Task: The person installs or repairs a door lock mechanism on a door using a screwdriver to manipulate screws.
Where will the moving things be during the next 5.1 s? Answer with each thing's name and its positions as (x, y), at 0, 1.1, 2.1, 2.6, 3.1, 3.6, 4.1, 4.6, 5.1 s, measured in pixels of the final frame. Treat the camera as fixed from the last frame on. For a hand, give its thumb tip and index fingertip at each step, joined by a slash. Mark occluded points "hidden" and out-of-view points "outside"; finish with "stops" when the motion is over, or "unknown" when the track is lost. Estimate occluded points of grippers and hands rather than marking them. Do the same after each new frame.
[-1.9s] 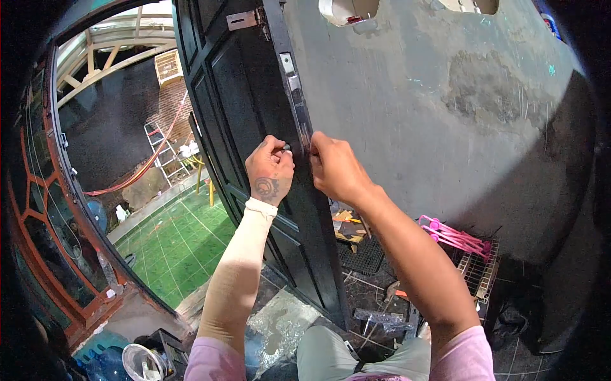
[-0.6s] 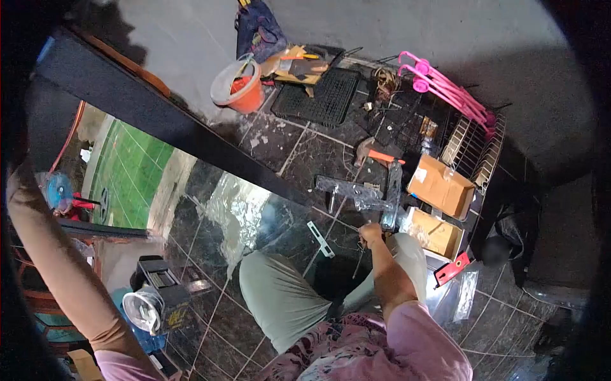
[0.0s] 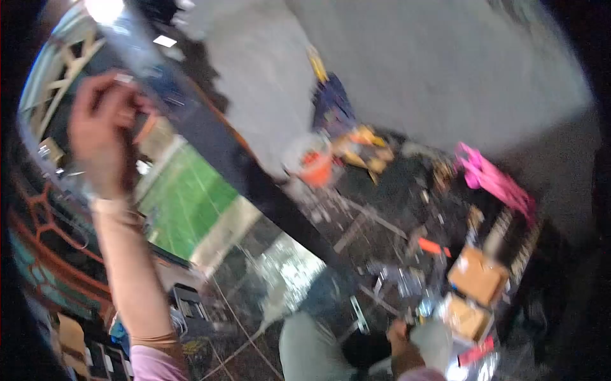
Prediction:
orange-handled screwdriver: hidden (198, 78) (155, 88) (153, 88) (147, 90) hidden hidden hidden hidden
long silver screw: hidden (138, 75) (116, 81) (119, 79) (117, 79) (126, 77) (129, 77) (124, 81) (131, 78)
right hand: (388, 326)/(392, 326) (159, 65)/(162, 69) (131, 85)/(126, 68) (131, 84)/(130, 72) (129, 83)/(127, 70) (138, 82)/(132, 68) (130, 80)/(142, 76) (126, 83)/(136, 70) (137, 78)/(139, 75)

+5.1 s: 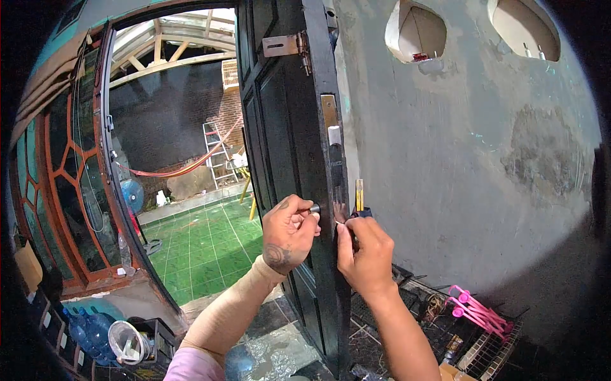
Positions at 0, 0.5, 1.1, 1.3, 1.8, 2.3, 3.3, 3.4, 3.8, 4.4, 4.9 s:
long silver screw: (340, 224) (340, 223) (339, 224) (338, 225) (335, 225) (331, 226) (353, 234) (354, 234) (352, 233) stops
left hand: (315, 213)/(312, 209) (316, 213)/(314, 207) (313, 217)/(311, 210) (313, 217)/(311, 210) (310, 217)/(309, 209) (306, 221)/(305, 211) (304, 229)/(307, 206) stops
right hand: (344, 227)/(348, 228) (343, 227)/(349, 228) (340, 228)/(346, 229) (340, 230)/(343, 227) (341, 230)/(341, 227) (337, 232)/(337, 227) (364, 241)/(360, 238) (365, 243)/(360, 239) (360, 242)/(360, 237) (360, 239)/(359, 235) (361, 234)/(359, 229)

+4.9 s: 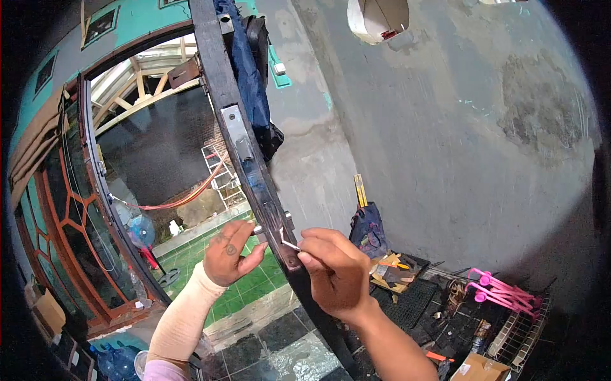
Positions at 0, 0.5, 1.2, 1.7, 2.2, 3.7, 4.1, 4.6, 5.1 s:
long silver screw: (291, 246) (290, 248) (278, 242) (278, 240) (277, 238) hidden hidden (282, 239) hidden
right hand: (302, 251)/(303, 245) (302, 257)/(300, 251) (288, 248)/(285, 239) (286, 247)/(285, 238) (282, 240)/(289, 244) (286, 236)/(293, 240) (280, 240)/(297, 245) (286, 246)/(286, 238) (283, 234)/(296, 245)

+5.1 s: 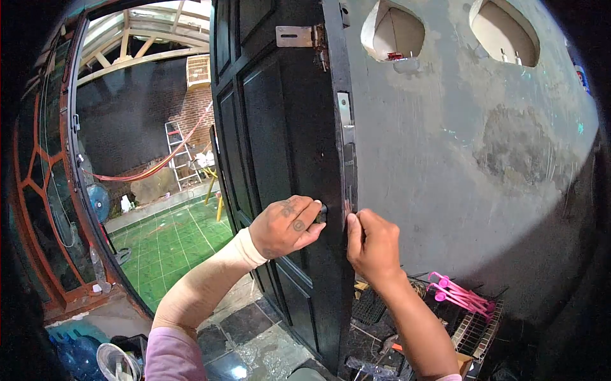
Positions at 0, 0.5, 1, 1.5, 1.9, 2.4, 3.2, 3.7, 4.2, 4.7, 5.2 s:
orange-handled screwdriver: hidden hidden hidden (425, 245) (424, 243) (423, 246) (417, 250) (419, 247) (414, 254) (409, 257) (402, 254)
right hand: (350, 217)/(360, 228) (350, 217)/(362, 226) (355, 219)/(363, 232) (471, 242)/(485, 241) (474, 247)/(487, 252) (461, 250)/(471, 249) (459, 268)/(465, 264) (461, 261)/(468, 244) (440, 255)/(440, 268) (429, 274)/(428, 260) (431, 261)/(425, 250)

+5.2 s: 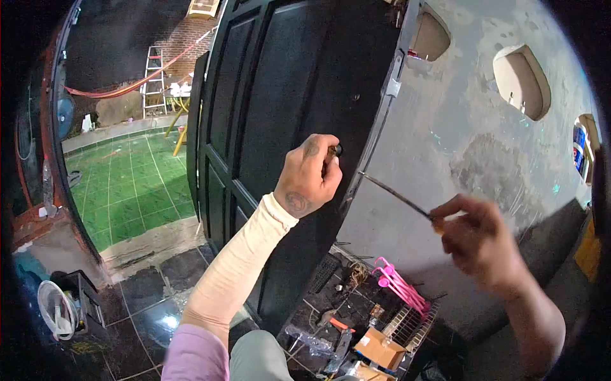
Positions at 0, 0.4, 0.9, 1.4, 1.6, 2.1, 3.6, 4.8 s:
orange-handled screwdriver: (420, 211) (423, 212) (420, 218) (415, 212) (419, 211) (415, 220) (417, 225) (410, 219)
long silver screw: (361, 172) (362, 173) (359, 173) (353, 172) (352, 173) (350, 174) stops
metal lock cylinder: (334, 151) (317, 152) stops
left hand: (333, 156)/(337, 142) (385, 211)/(391, 201) (382, 188)/(392, 182) (378, 187)/(387, 181) (378, 184)/(390, 177) (373, 183)/(388, 183) (374, 174)/(392, 182) (363, 171)/(389, 183)
right hand: (448, 222)/(441, 212) (447, 241)/(442, 224) (438, 242)/(442, 231) (444, 230)/(446, 206) (454, 219)/(447, 224) (444, 234)/(439, 226) (440, 233)/(429, 239) (436, 237)/(429, 231)

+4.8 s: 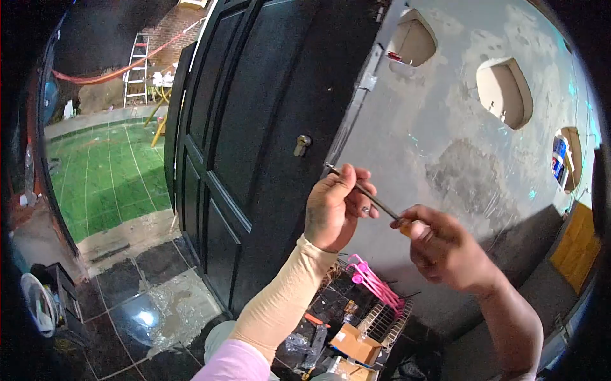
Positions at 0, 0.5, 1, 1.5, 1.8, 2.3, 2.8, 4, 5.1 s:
orange-handled screwdriver: (387, 210) (379, 209) (381, 214) (383, 212) (382, 217) (373, 217) (380, 212) (386, 210) (383, 219)
left hand: (343, 164)/(367, 176) (347, 167)/(364, 185) (333, 171)/(353, 167) (332, 166)/(358, 177) (324, 170)/(343, 179) (305, 170)/(330, 159) (314, 160)/(335, 164) (321, 162)/(339, 162) (311, 162)/(329, 171)
right hand: (411, 226)/(405, 222) (408, 240)/(403, 212) (406, 233)/(395, 219) (402, 233)/(388, 229) (413, 217)/(380, 227) (403, 233)/(379, 230) (401, 235)/(387, 231) (405, 233)/(389, 223) (413, 230)/(379, 227)

